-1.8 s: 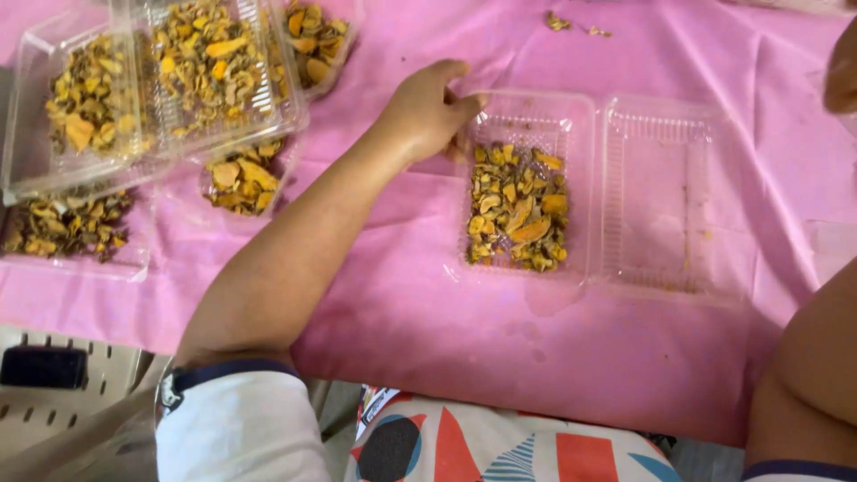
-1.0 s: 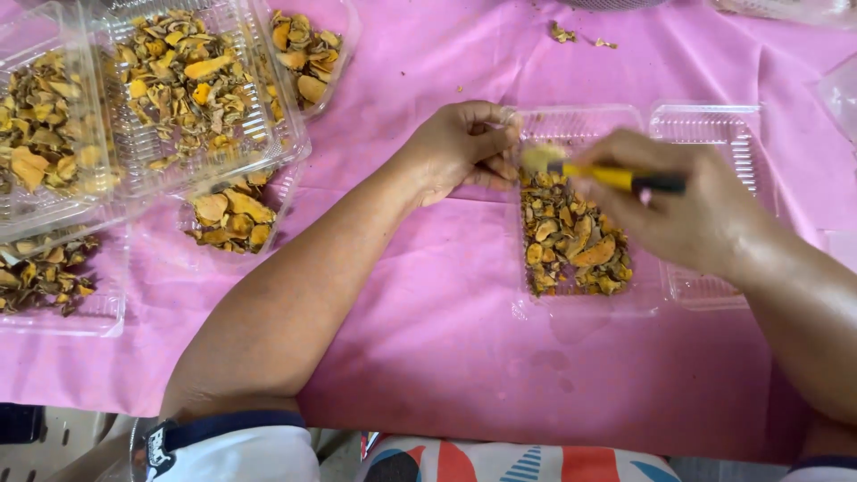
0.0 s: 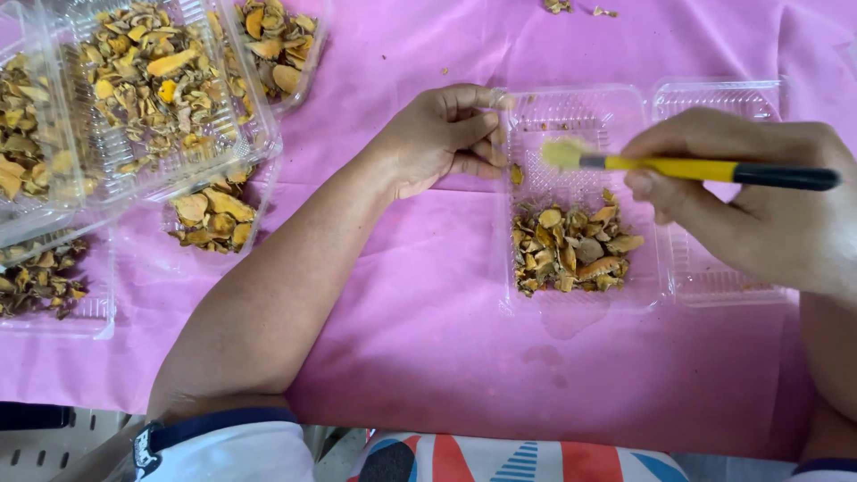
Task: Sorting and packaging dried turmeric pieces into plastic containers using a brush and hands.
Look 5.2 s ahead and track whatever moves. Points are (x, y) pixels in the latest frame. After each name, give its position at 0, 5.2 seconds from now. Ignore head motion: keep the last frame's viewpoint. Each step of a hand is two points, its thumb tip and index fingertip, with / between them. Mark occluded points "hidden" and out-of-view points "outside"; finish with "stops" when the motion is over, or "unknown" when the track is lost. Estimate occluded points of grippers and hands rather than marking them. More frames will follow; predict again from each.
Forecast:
yellow paintbrush with black tip: (676, 167) (719, 173)
left hand: (495, 121)/(513, 107) (485, 98)/(478, 112)

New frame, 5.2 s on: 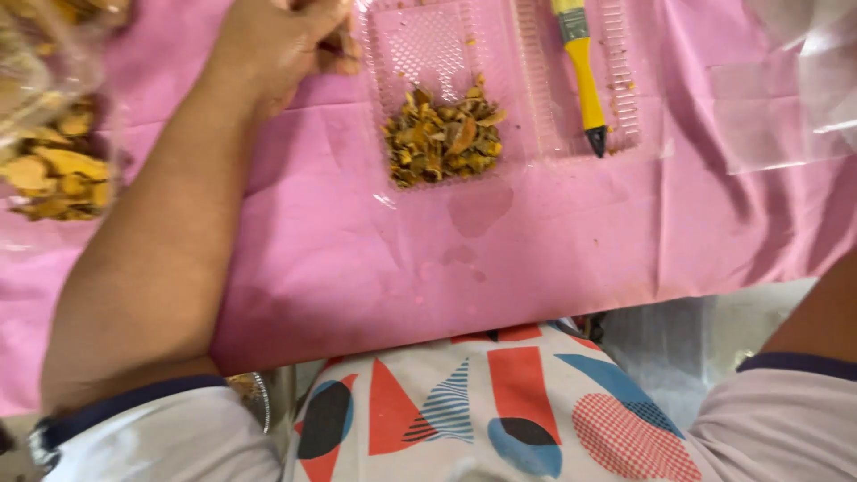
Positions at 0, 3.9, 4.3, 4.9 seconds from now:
oval orange turmeric slice: (463, 135) hidden (457, 59) (457, 76)
left hand: (349, 3)/(345, 21) (436, 86)/(470, 42) (439, 54)/(463, 11) (440, 69)/(461, 25)

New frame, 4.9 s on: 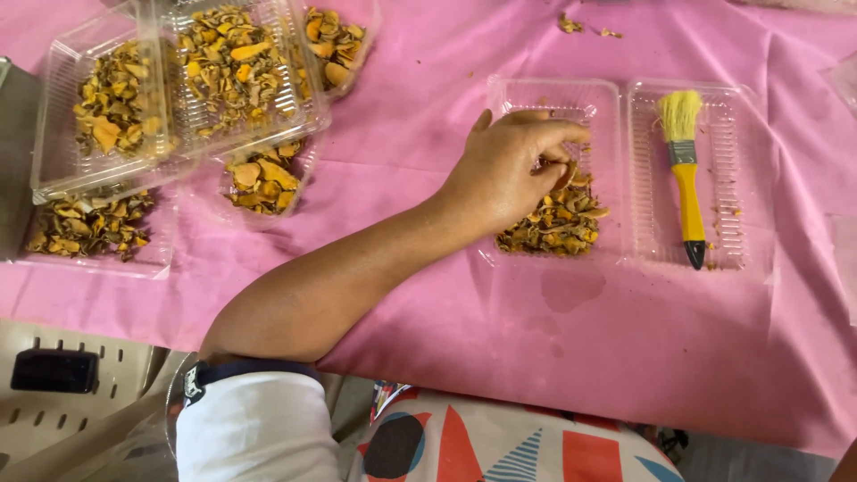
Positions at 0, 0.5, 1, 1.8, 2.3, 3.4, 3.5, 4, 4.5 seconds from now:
yellow paintbrush with black tip: (684, 173) (684, 173) (673, 184) (634, 243) (778, 169) (782, 107) (782, 108) (739, 132) (729, 245)
oval orange turmeric slice: (568, 174) (574, 184) (548, 168) (529, 141) (547, 126) hidden hidden (534, 135) (534, 135)
left hand: (558, 166)/(584, 138) (567, 180)/(597, 146) (543, 166)/(555, 150) (530, 126)/(538, 130) (545, 115)/(550, 100) (552, 108)/(554, 120) (548, 128)/(544, 145) (499, 199)/(513, 211) (557, 170)/(535, 189)

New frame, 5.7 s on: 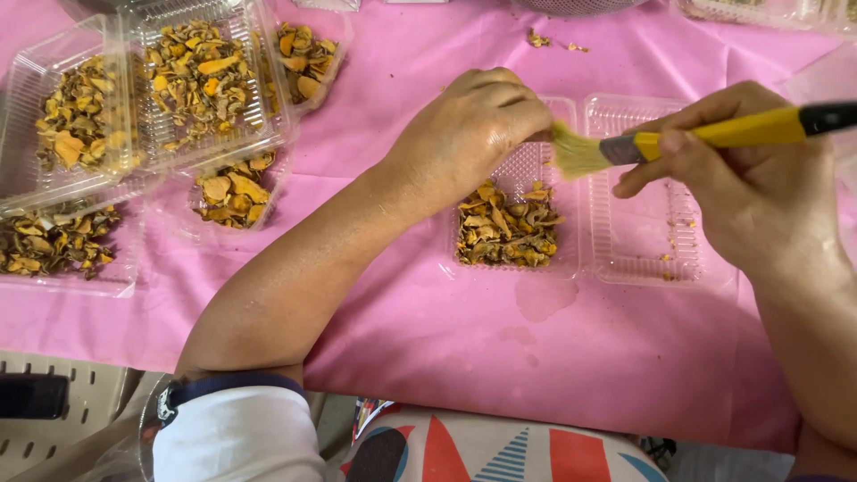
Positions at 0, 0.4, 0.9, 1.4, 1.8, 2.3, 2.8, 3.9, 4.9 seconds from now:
yellow paintbrush with black tip: (696, 138) (745, 120) (721, 130) (728, 123) (722, 128) (705, 139) (724, 153) (706, 128) (716, 149)
pale curled turmeric piece: (546, 134) (538, 133) (528, 132) (517, 132) stops
left hand: (541, 141)/(545, 131) (491, 121)/(493, 132) (514, 142)/(536, 134) (521, 223)/(532, 223) (513, 224)/(512, 223) (522, 241)/(550, 260) (544, 160)/(550, 154) (502, 115)/(507, 92) (520, 170)/(502, 182)
right hand: (694, 121)/(699, 117) (729, 102)/(737, 98) (718, 118)/(726, 108) (729, 114)/(736, 106) (724, 123)/(733, 111) (701, 133)/(709, 121) (727, 160)/(727, 130) (693, 106)/(695, 110) (746, 154)/(726, 137)

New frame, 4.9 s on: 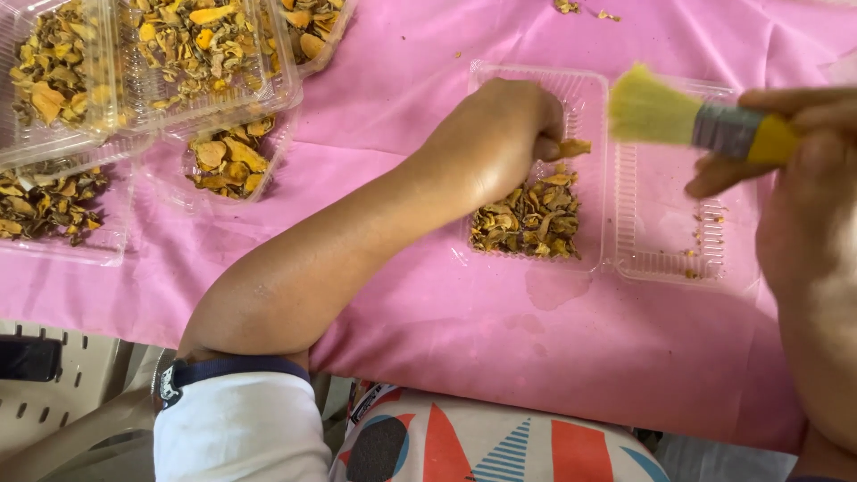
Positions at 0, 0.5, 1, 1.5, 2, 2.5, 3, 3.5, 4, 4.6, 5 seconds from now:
yellow paintbrush with black tip: (770, 139) (708, 191) (743, 104) (743, 111) (746, 115) (669, 208) (628, 264) (734, 211) (742, 154) (736, 178) (743, 176)
open clear clamshell container of turmeric: (607, 174) (607, 174) (607, 174) (607, 174) (607, 174) (607, 174) (603, 185) (596, 195) stops
long narrow turmeric slice: (572, 147) (577, 109) (583, 63) (542, 100) stops
small orange turmeric piece: hidden hidden hidden hidden hidden hidden hidden (575, 117) (537, 112) (493, 106) (493, 106)
left hand: (540, 152)/(521, 164) (562, 130)/(576, 132) (558, 80)/(558, 83) (494, 152)/(509, 164) (482, 186)/(506, 202) (470, 195)/(501, 200) (497, 152)/(555, 145) (567, 116)/(575, 82) (519, 102)/(522, 104) (473, 201)/(500, 212) (479, 196)/(504, 198)
right hand: (809, 146)/(781, 126) (713, 150)/(670, 178) (763, 76)/(746, 86) (768, 92)/(752, 81) (767, 93)/(752, 88) (673, 223)/(646, 181) (624, 280)/(615, 249) (680, 190)/(667, 180) (698, 124)/(691, 125) (690, 149)/(688, 140) (700, 151)/(702, 145)

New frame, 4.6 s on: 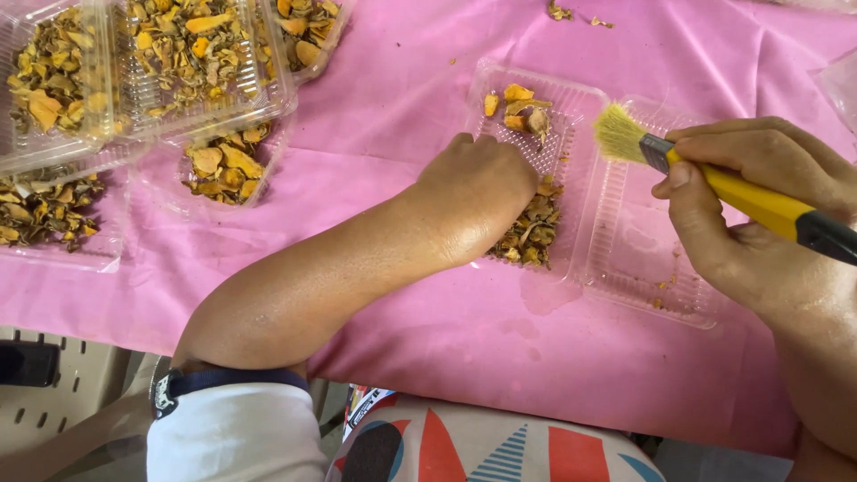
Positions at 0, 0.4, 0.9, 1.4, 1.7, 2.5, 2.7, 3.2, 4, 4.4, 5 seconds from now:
yellow paintbrush with black tip: (723, 185) (731, 183) (705, 212) (720, 210) (808, 110) (673, 185) (672, 188) (699, 191) (702, 220) (681, 251) (726, 175)
jagged yellow turmeric slice: hidden hidden (546, 126) (561, 124) (569, 133) (519, 121) (509, 118) (509, 118) hidden hidden hidden
small brownish turmeric piece: hidden hidden hidden hidden hidden hidden hidden hidden (534, 182) (529, 163) (517, 133)
left hand: (467, 206)/(494, 216) (472, 202)/(496, 204) (549, 125)/(559, 74) (560, 123)/(576, 71) (561, 133)/(593, 60) (539, 139)/(544, 135) (497, 224)/(503, 229) (483, 219)/(496, 227) (529, 196)/(542, 189) (528, 181)/(539, 175) (498, 117)/(518, 120)
right hand: (678, 155)/(676, 147) (687, 158)/(690, 151) (651, 198)/(631, 191) (674, 189)/(655, 183) (808, 107)/(779, 96) (634, 169)/(630, 162) (631, 168)/(627, 162) (649, 168)/(647, 159) (660, 205)/(645, 187) (622, 231)/(610, 228) (666, 143)/(667, 142)

